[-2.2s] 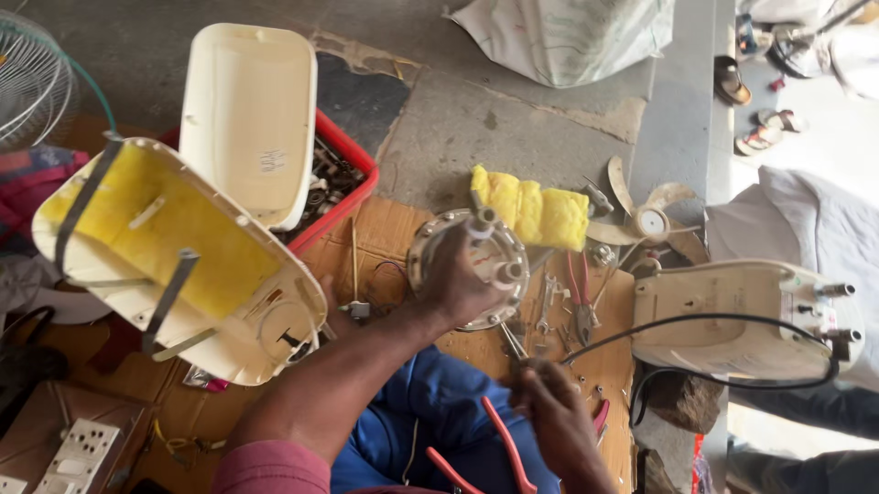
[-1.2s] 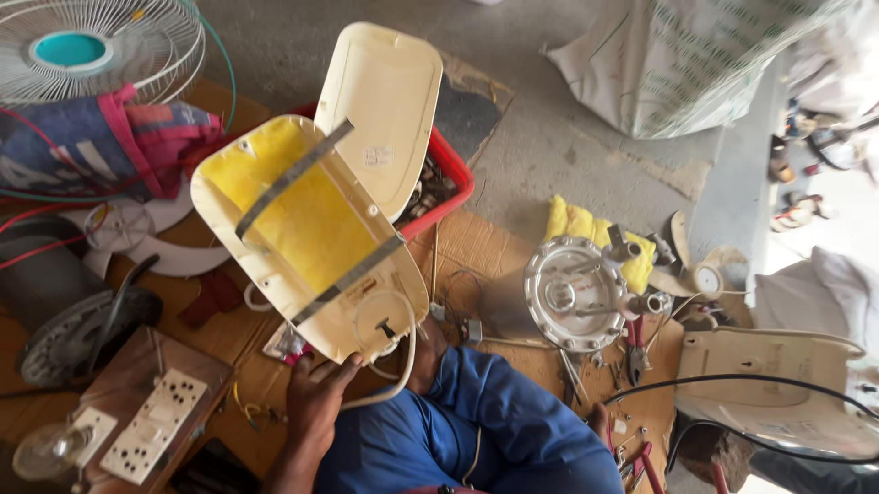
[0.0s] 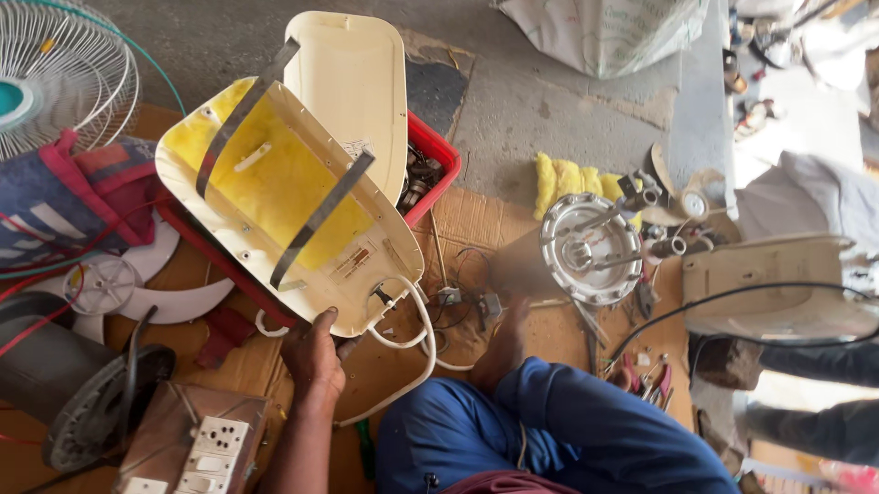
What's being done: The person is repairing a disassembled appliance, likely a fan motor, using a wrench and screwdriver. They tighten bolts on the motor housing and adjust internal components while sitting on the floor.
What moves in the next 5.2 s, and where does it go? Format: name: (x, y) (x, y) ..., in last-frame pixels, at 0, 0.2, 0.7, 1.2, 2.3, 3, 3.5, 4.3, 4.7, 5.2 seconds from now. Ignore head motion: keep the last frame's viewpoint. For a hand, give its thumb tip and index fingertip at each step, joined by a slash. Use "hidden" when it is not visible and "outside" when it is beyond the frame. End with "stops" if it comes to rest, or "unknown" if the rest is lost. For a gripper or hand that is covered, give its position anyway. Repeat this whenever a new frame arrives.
steel heater tank with bolted flange and pipes: (582, 251) (582, 251) (582, 251) (582, 251) (570, 254) stops
cream casing with yellow insulation and straps: (288, 206) (291, 214) (270, 213) (311, 223) stops
silver open-ended wrench: hidden hidden hidden hidden (538, 328) (562, 371) (617, 361) (543, 324) (537, 332) (529, 343)
left hand: (330, 303)/(321, 291) (331, 307)/(324, 300) (319, 294)/(319, 290) (440, 317)/(410, 281) (635, 224)/(567, 157) (605, 227)/(576, 159) (617, 226)/(572, 165) (615, 227)/(581, 165) (616, 215)/(562, 172) (604, 231)/(565, 168)
right hand: (495, 319)/(471, 320) (567, 337)/(548, 335) (771, 429)/(759, 425) (678, 423)/(684, 424) (534, 331)/(519, 328) (562, 361)/(575, 323) (624, 382)/(620, 382) (538, 324)/(520, 324) (531, 322)/(521, 312) (545, 319)/(521, 312)

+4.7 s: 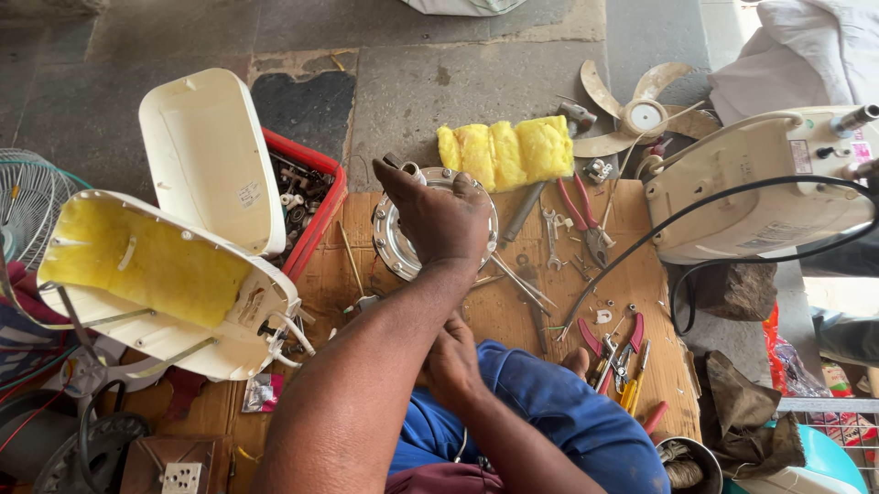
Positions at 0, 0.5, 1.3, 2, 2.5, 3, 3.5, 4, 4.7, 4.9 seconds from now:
steel heater tank with bolted flange and pipes: (435, 226) (425, 230) (424, 221) (435, 225) (435, 246) (435, 237) (435, 248) (439, 250) (432, 249) (439, 258)
silver open-ended wrench: (429, 320) (413, 336) (462, 265) (519, 317) (463, 341) (448, 322) (441, 336) (468, 337) (478, 272) (515, 300)
left hand: (461, 176)/(369, 157) (440, 202)/(356, 155) (439, 190)/(375, 132) (458, 154)/(455, 170) (454, 179)/(454, 196) (454, 200)/(386, 172) (453, 231)/(386, 191) (445, 231)/(382, 201) (437, 234)/(375, 206) (441, 237)/(386, 202)
right hand: (421, 311)/(416, 302) (426, 307)/(401, 305) (466, 245)/(471, 262) (505, 334)/(501, 337) (455, 361)/(454, 372) (433, 330)/(427, 341) (428, 349)/(425, 360) (465, 362)/(463, 379) (498, 252)/(496, 242) (473, 236)/(469, 229)

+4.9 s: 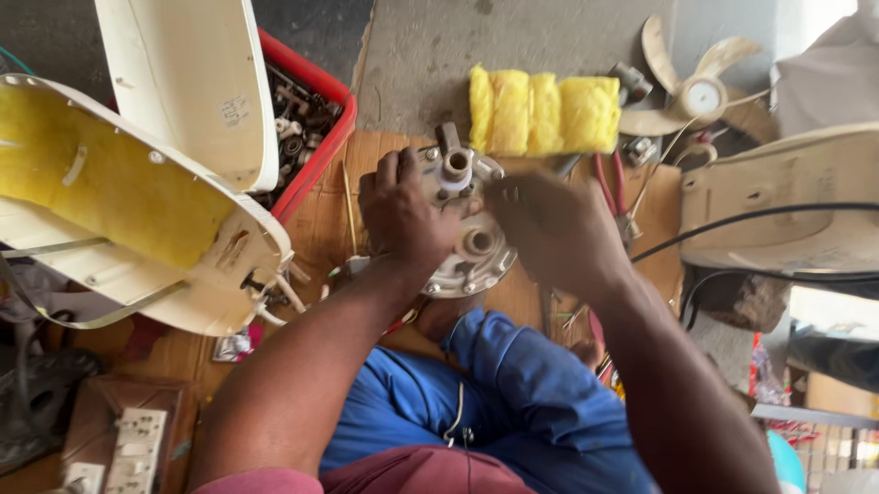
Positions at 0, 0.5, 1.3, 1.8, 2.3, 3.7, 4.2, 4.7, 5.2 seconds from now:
silver open-ended wrench: (537, 290) (597, 356) (494, 333) (493, 296) (479, 292) (494, 218) (546, 177) (573, 323) (472, 304)
left hand: (462, 203)/(404, 151) (466, 189)/(405, 145) (465, 185)/(396, 147) (469, 189)/(396, 143) (471, 191)/(402, 143) (473, 200)/(393, 141) (470, 194)/(402, 133) stops
right hand: (512, 214)/(505, 204) (649, 363)/(618, 336) (495, 353)/(485, 361) (487, 321)/(480, 334) (469, 304)/(451, 300) (492, 174)/(497, 184) (584, 166)/(568, 153) (564, 366)/(553, 343) (455, 319)/(441, 320)

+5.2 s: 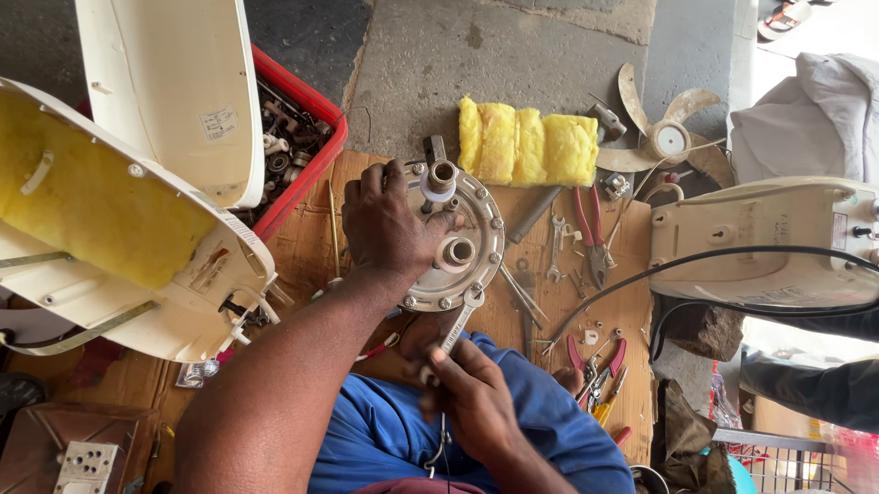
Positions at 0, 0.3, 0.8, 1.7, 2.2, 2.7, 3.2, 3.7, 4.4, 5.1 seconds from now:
steel heater tank with bolted flange and pipes: (435, 237) (435, 238) (435, 237) (432, 239) (436, 231) (431, 198) (431, 200) (423, 213) (428, 241) (416, 241)
silver open-ended wrench: (455, 333) (440, 324) (469, 329) (498, 275) (522, 231) (533, 332) (462, 281) (471, 299) (480, 310) (488, 320)
left hand: (459, 223)/(396, 163) (458, 224)/(397, 165) (456, 224)/(394, 163) (458, 225)/(401, 165) (457, 217)/(397, 154) (419, 177)/(393, 127) (420, 176)/(391, 129) (427, 194)/(382, 135) (457, 230)/(413, 157) (439, 231)/(403, 165)
right hand: (438, 349)/(422, 349) (425, 340)/(411, 337) (463, 354)/(447, 356) (508, 254)/(498, 236) (590, 216)/(576, 204) (529, 365)/(515, 343) (458, 303)/(443, 311) (467, 322)/(451, 328) (501, 255)/(501, 247) (459, 331)/(465, 306)

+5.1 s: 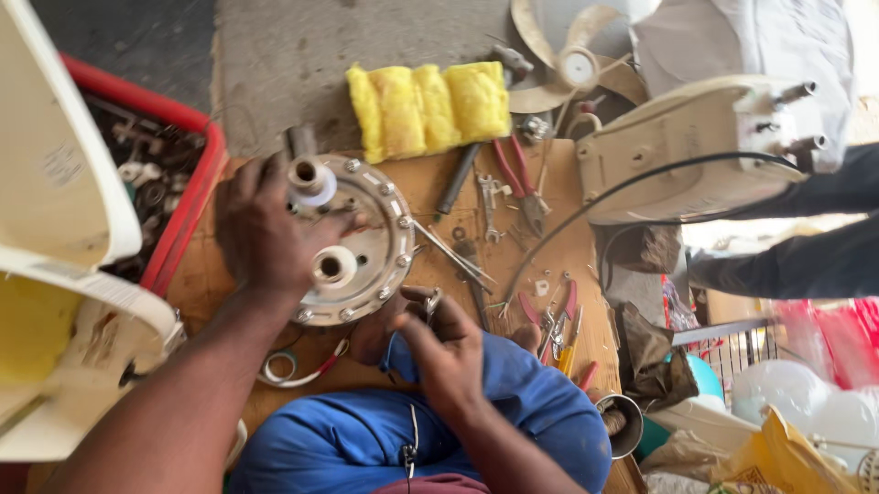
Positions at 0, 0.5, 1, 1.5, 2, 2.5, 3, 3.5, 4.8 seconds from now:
steel heater tank with bolted flange and pipes: (334, 242) (337, 239) (345, 233) (301, 248) (300, 196) (337, 154) (353, 165) (375, 224) (381, 229)
silver open-ended wrench: (427, 307) (393, 283) (453, 260) (548, 292) (515, 280) (515, 280) (515, 280) hidden hidden
yellow-handled screwdriver: (566, 355) (566, 355) (566, 355) (566, 355) (567, 373) (609, 366) (622, 258) (472, 267) (441, 303)
left hand: (356, 224)/(293, 163) (355, 220)/(289, 153) (368, 217)/(295, 153) (327, 240)/(270, 184) (319, 175)/(266, 132) (354, 107)/(306, 94) (354, 127)/(301, 108) (393, 198)/(317, 143) (391, 203)/(331, 145)
right hand: (405, 323)/(406, 295) (387, 344)/(378, 287) (436, 276)/(436, 249) (539, 290)/(540, 272) (543, 379)/(580, 395) (606, 362)/(602, 368) (638, 263)/(627, 248) (444, 278)/(456, 251) (429, 293)/(422, 284)

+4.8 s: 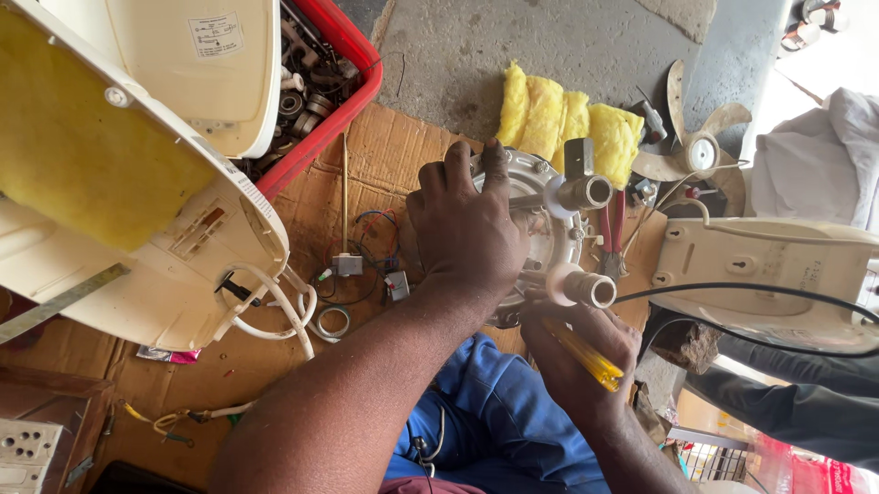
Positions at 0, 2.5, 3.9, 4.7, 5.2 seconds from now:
steel heater tank with bolted flange and pipes: (497, 240) hidden hidden hidden (489, 156)
yellow-handled screwdriver: (577, 350) (583, 236) (554, 156) (567, 160) (616, 304)
right hand: (532, 323)/(534, 314) (546, 231)/(551, 221) (512, 147)/(537, 156) (507, 160)/(528, 161) (560, 293)/(563, 282)

